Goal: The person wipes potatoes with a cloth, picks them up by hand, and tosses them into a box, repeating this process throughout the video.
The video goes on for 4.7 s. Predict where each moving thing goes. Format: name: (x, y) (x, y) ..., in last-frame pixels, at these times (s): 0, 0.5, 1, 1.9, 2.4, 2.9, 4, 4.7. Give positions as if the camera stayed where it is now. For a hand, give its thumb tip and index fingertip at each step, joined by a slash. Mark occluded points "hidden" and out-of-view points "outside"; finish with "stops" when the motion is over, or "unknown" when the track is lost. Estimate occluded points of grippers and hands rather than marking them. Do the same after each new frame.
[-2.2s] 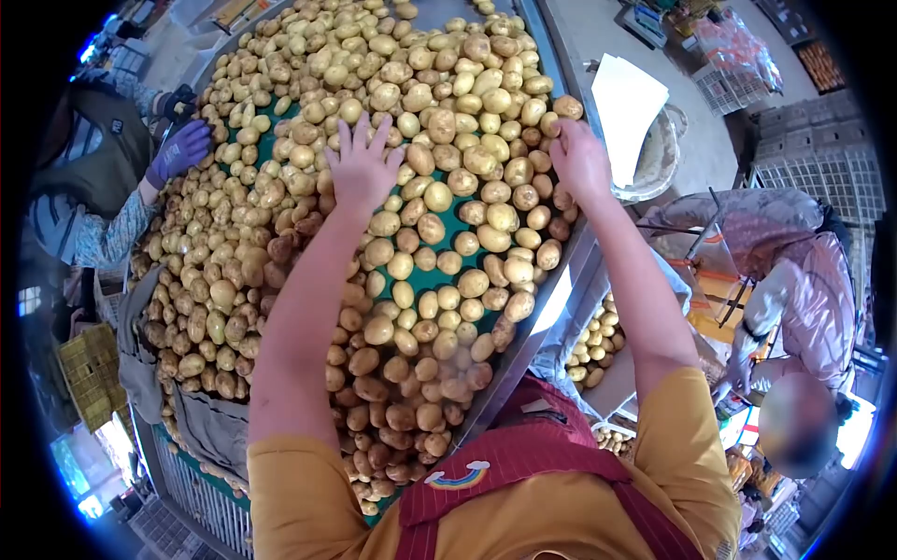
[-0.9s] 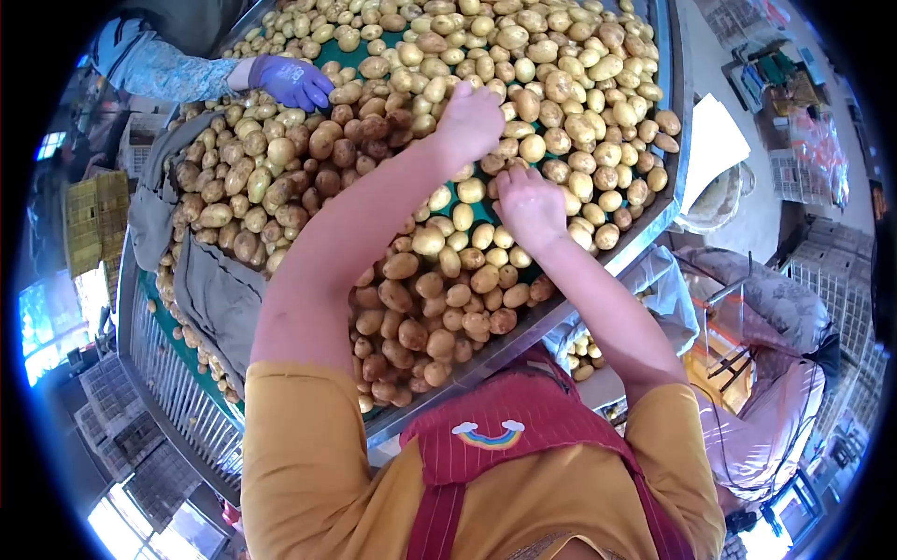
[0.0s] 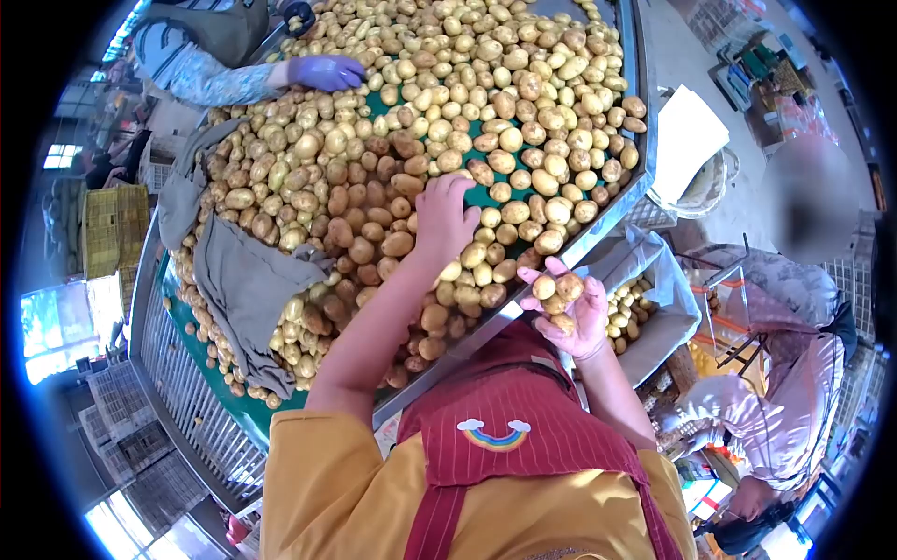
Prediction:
handful of small potatoes: (559, 297) (590, 258) (728, 319) hidden hidden hidden hidden hidden
left hand: (476, 210)/(473, 184) (479, 184)/(468, 164) (488, 257)/(490, 226) (418, 237)/(405, 190) (484, 146)/(458, 102) (493, 159)/(487, 129) (419, 190)/(428, 167) (432, 212)/(439, 177)
right hand: (590, 276)/(550, 266) (625, 246)/(591, 227) (744, 332)/(732, 307) (682, 374)/(717, 351) (460, 245)/(454, 219) (528, 152)/(516, 137) (494, 144)/(491, 131) (471, 237)/(469, 230)

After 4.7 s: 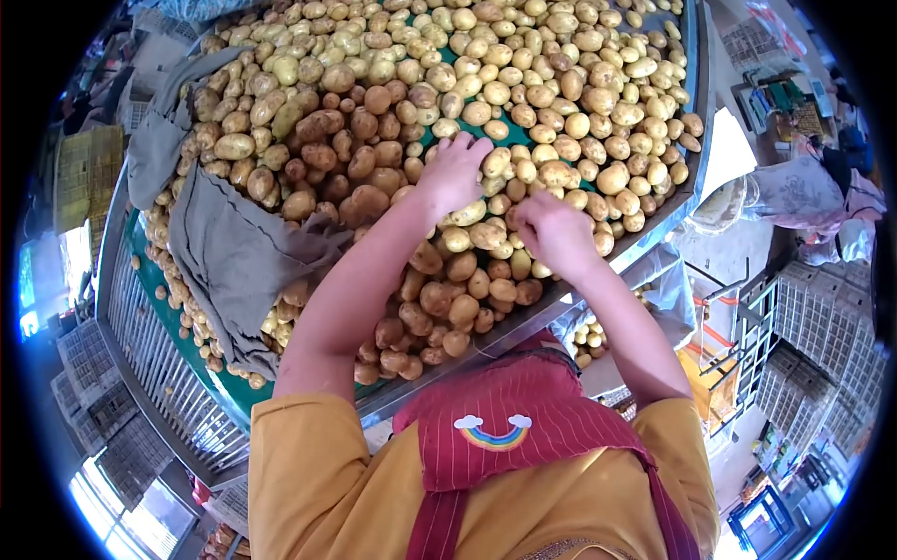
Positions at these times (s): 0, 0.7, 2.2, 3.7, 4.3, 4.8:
large handful of small potatoes: hidden hidden hidden (525, 190) (561, 236) (575, 240)
left hand: (473, 189)/(487, 150) (418, 159)/(427, 162) (428, 168)/(424, 169) (452, 70)/(453, 59) (468, 121)/(466, 114) (513, 108)/(516, 104)
right hand: (523, 229)/(522, 222) (527, 241)/(528, 234) (490, 108)/(478, 88) (560, 156)/(529, 139) (596, 200)/(566, 179) (616, 213)/(587, 189)

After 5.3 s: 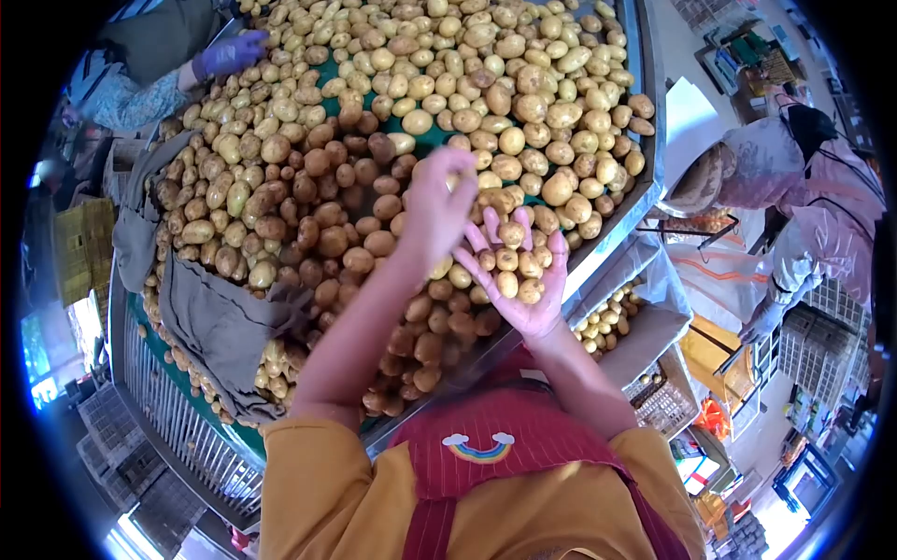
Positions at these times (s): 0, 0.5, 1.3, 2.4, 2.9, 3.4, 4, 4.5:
large handful of small potatoes: (513, 260) (527, 291) (557, 311) (547, 306) (572, 303) (705, 363) (729, 318) hidden
left hand: (469, 182)/(473, 167) (488, 285)/(497, 243) (294, 184)/(286, 182) (355, 187)/(362, 167) (399, 164)/(381, 158) (389, 159)/(380, 156) (385, 174)/(375, 173) (363, 158)/(353, 146)
right hand: (561, 231)/(524, 205) (569, 270)/(530, 249) (603, 279)/(571, 266) (594, 276)/(564, 257) (619, 286)/(593, 259) (724, 374)/(732, 353) (760, 335)/(738, 323) (664, 317)/(647, 308)

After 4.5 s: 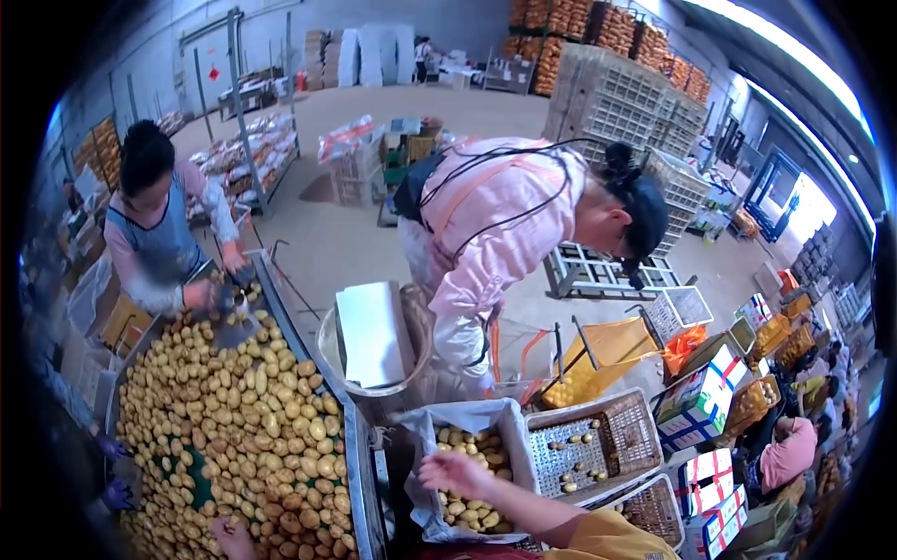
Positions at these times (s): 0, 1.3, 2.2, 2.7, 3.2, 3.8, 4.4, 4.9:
gray wiping cloth: outside outside outside outside (284, 554) outside (269, 531) (302, 537)
left hand: (234, 520)/(226, 516) outside outside outside outside outside outside (262, 557)/(272, 549)
right hand: (440, 452)/(424, 462) (601, 400)/(572, 402) (343, 508)/(334, 481) (338, 519)/(326, 501) outside outside (201, 483)/(186, 455) (288, 512)/(283, 515)

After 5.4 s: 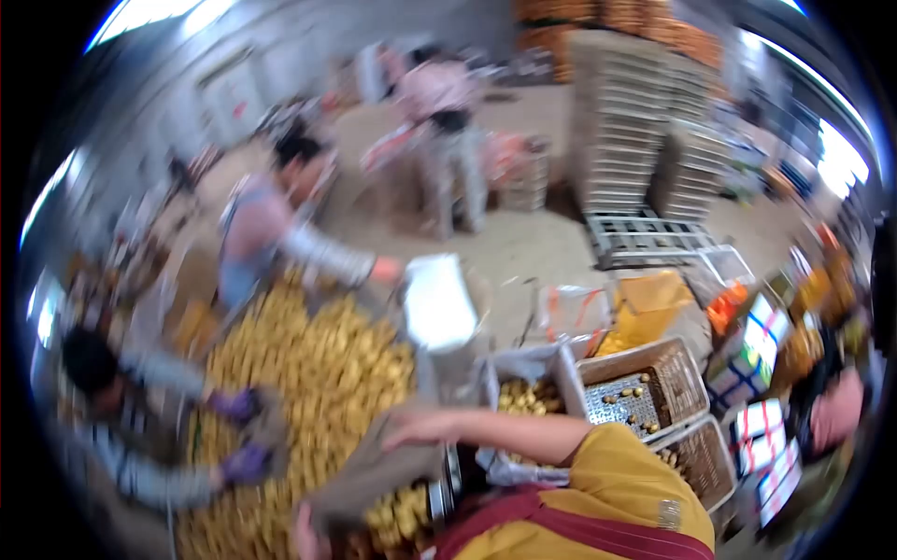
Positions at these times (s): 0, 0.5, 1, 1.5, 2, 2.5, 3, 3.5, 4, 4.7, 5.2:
gray wiping cloth: (376, 473) (351, 456) (233, 410) (319, 471) (240, 371) (328, 418) (320, 427) (290, 406) (329, 422) (321, 422) (318, 485)
left hand: (302, 500)/(312, 492) (279, 499)/(281, 487) (189, 406)/(183, 381) (284, 515)/(275, 497) (196, 449)/(197, 431) (335, 465)/(335, 428) (312, 481)/(323, 456) (284, 441)/(291, 413) (312, 454)/(317, 434) (313, 426)/(317, 415) (294, 523)/(303, 498)
right hand: (383, 446)/(379, 426) (364, 362)/(361, 324) (309, 378)/(275, 341) (355, 459)/(337, 455) (255, 319)/(244, 315) (365, 425)/(329, 422) (366, 446)/(347, 445) (328, 417)/(310, 415) (354, 430)/(334, 431) (357, 428)/(348, 425) (343, 494)/(317, 495)

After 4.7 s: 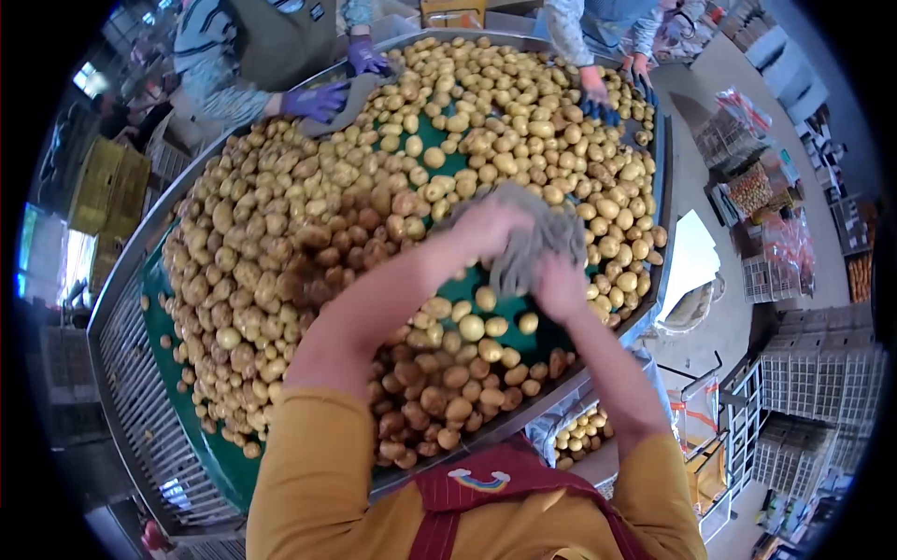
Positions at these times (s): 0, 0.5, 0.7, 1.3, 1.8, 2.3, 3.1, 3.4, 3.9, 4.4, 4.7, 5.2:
gray wiping cloth: (521, 238) (427, 262) (434, 211) (453, 255) (458, 181) (487, 252) (459, 335) (474, 238) (483, 266) (475, 297) (477, 175) (370, 163)
left hand: (517, 238)/(533, 234) (365, 285)/(408, 275) (404, 216)/(440, 203) (405, 282)/(444, 274) (419, 208)/(451, 196) (452, 258)/(477, 249) (417, 388)/(445, 386) (429, 261)/(457, 249) (439, 291)/(466, 280) (442, 321)/(461, 323) (408, 185)/(424, 178) (349, 191)/(364, 163)
right hand: (540, 284)/(534, 267) (451, 322)/(426, 291) (456, 252)/(441, 228) (490, 310)/(461, 289) (477, 233)/(459, 211) (498, 314)/(481, 289) (500, 407)/(480, 380) (503, 282)/(489, 250) (514, 300)/(494, 292) (511, 334)/(492, 323) (546, 185)/(524, 166) (394, 178)/(371, 161)

